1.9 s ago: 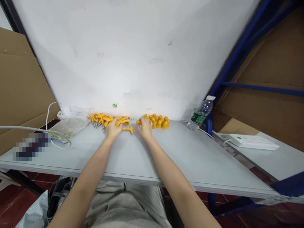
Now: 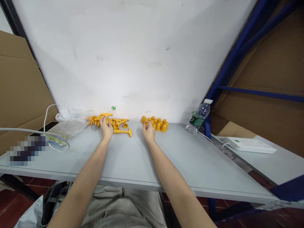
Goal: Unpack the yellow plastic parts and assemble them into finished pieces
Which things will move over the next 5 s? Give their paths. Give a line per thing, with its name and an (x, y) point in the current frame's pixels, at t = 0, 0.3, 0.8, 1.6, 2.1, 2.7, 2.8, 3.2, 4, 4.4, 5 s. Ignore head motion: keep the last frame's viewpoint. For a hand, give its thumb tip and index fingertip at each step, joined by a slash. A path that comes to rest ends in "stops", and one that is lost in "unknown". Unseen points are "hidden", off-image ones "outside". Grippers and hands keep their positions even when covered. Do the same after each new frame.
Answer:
yellow T-handle corkscrew: (125, 132) (125, 132) (125, 132) (122, 131) (125, 128) (124, 127) (124, 126) (122, 124) (124, 128) (123, 129) (121, 128)
yellow plastic cap: (116, 131) (116, 131) (116, 131) hidden hidden (134, 123) (135, 123) (134, 124) (133, 130) (133, 128) (136, 125)
left hand: (108, 123)/(109, 116) (106, 120)/(109, 114) (108, 124)/(108, 121) (114, 128)/(116, 124) (114, 126)/(115, 122) (123, 129)/(124, 126) (121, 128)/(121, 124) (117, 127)/(118, 122) (119, 129)/(121, 124) (121, 130)/(121, 126) (121, 129)/(120, 126)
right hand: (144, 125)/(144, 123) (138, 130)/(136, 128) (136, 129)/(134, 129) (128, 135)/(124, 132) (128, 132)/(127, 130) (129, 122)/(130, 123) (129, 122)/(131, 123) (129, 123)/(129, 123) (129, 131)/(128, 129) (132, 128)/(131, 126) (135, 126)/(134, 125)

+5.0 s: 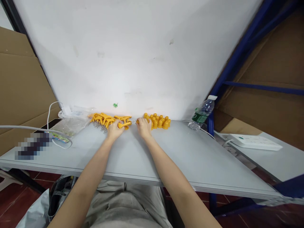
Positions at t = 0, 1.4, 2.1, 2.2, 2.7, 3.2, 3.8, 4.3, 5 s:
yellow T-handle corkscrew: (123, 125) (108, 117) hidden hidden hidden hidden hidden hidden hidden
yellow plastic cap: (138, 122) (149, 123) (156, 128) stops
yellow T-handle corkscrew: hidden hidden hidden hidden hidden (124, 120) (125, 116) (128, 114) (126, 121)
yellow plastic cap: hidden hidden hidden hidden hidden hidden (131, 119) (136, 120) (134, 126)
left hand: (123, 126)/(122, 123) (112, 126)/(111, 117) (111, 127)/(113, 122) (111, 128)/(113, 120) (110, 128)/(112, 119) (110, 125)/(111, 120) (111, 127)/(112, 120) (114, 127)/(117, 125) (119, 124)/(120, 117)
right hand: (137, 123)/(136, 122) (147, 122)/(145, 119) (126, 130)/(123, 126) (122, 129)/(119, 125) (114, 125)/(114, 122) (118, 126)/(119, 123) (129, 123)/(124, 119) (133, 121)/(134, 115) (130, 124)/(127, 120)

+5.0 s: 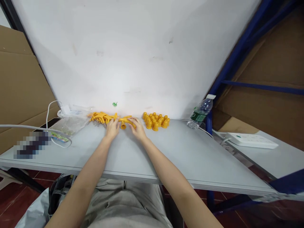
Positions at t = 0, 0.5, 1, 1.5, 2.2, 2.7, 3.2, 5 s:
yellow T-handle corkscrew: (125, 120) (125, 122) (125, 122) (124, 122) (124, 123) (117, 121) (114, 120) (109, 116)
yellow plastic cap: (133, 125) (133, 125) (133, 125) (133, 126) (135, 123) (147, 120) (146, 123) (145, 124)
left hand: (118, 123)/(119, 116) (119, 123)/(122, 118) (120, 123)/(123, 118) (120, 124)/(122, 119) (121, 125)/(122, 121) (119, 122)/(119, 121) (115, 123)/(117, 120) (109, 123)/(110, 117)
right hand: (129, 123)/(126, 119) (130, 124)/(130, 123) (131, 125)/(130, 122) (130, 125)/(128, 122) (133, 124)/(130, 121) (145, 121)/(146, 117) (144, 124)/(143, 120) (143, 124)/(143, 120)

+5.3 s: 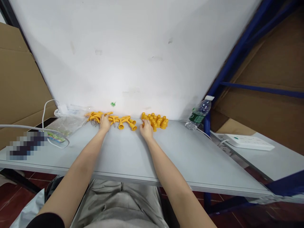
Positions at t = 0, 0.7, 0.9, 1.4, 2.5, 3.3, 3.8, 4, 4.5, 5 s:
yellow plastic cap: (121, 127) (121, 127) hidden hidden hidden (140, 120) (143, 127) (143, 127) (146, 127) hidden
left hand: (109, 122)/(110, 116) (117, 121)/(118, 118) (123, 122)/(123, 122) (118, 120)/(119, 118) (119, 122)/(123, 115) (120, 124)/(121, 120) stops

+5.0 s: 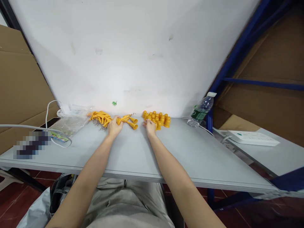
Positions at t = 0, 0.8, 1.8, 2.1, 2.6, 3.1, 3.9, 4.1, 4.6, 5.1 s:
yellow T-handle corkscrew: (129, 123) (129, 123) (128, 122) (129, 118) (130, 115) (127, 117) (124, 125) (123, 125) (123, 125) (115, 119)
yellow plastic cap: (135, 127) (135, 127) (135, 127) (136, 125) (137, 122) (135, 121) (132, 125) (131, 124) (135, 121) (145, 121)
right hand: (149, 118)/(143, 118) (150, 117)/(146, 121) (132, 129)/(131, 123) (133, 126)/(133, 121) (134, 123)/(134, 118) (135, 122)/(131, 117) (130, 124)/(129, 124) (131, 126)/(126, 124) (136, 122)/(134, 121) (144, 123)/(142, 120)

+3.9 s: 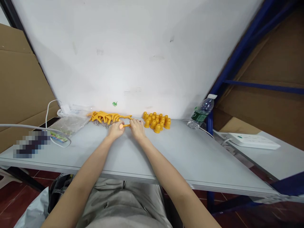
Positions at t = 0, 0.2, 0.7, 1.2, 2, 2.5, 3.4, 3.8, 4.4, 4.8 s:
yellow T-handle corkscrew: (124, 126) (123, 126) (123, 125) (115, 120) (111, 115) (110, 114) (116, 114) (112, 115) hidden hidden
yellow plastic cap: (132, 126) (131, 125) (135, 122) (145, 122) (146, 124) (147, 126) (150, 127) (150, 127) (150, 127) hidden
yellow T-handle corkscrew: (128, 117) (128, 117) (128, 117) (128, 117) (128, 117) (128, 117) (128, 117) (128, 117) (130, 118) (134, 122)
left hand: (123, 127)/(124, 125) (121, 127)/(122, 124) (122, 126)/(123, 124) (118, 121)/(117, 121) (114, 122)/(114, 114) (112, 122)/(114, 115) (116, 119)/(120, 118) (114, 120)/(116, 119) (120, 120)/(119, 117) (120, 126)/(122, 118)
right hand: (130, 125)/(128, 125) (131, 127)/(126, 125) (136, 123)/(134, 122) (144, 124)/(142, 121) (145, 129)/(143, 126) (144, 130)/(143, 127) (138, 124)/(141, 120) (134, 128)/(137, 120) (133, 127)/(133, 121) (138, 127)/(137, 124)

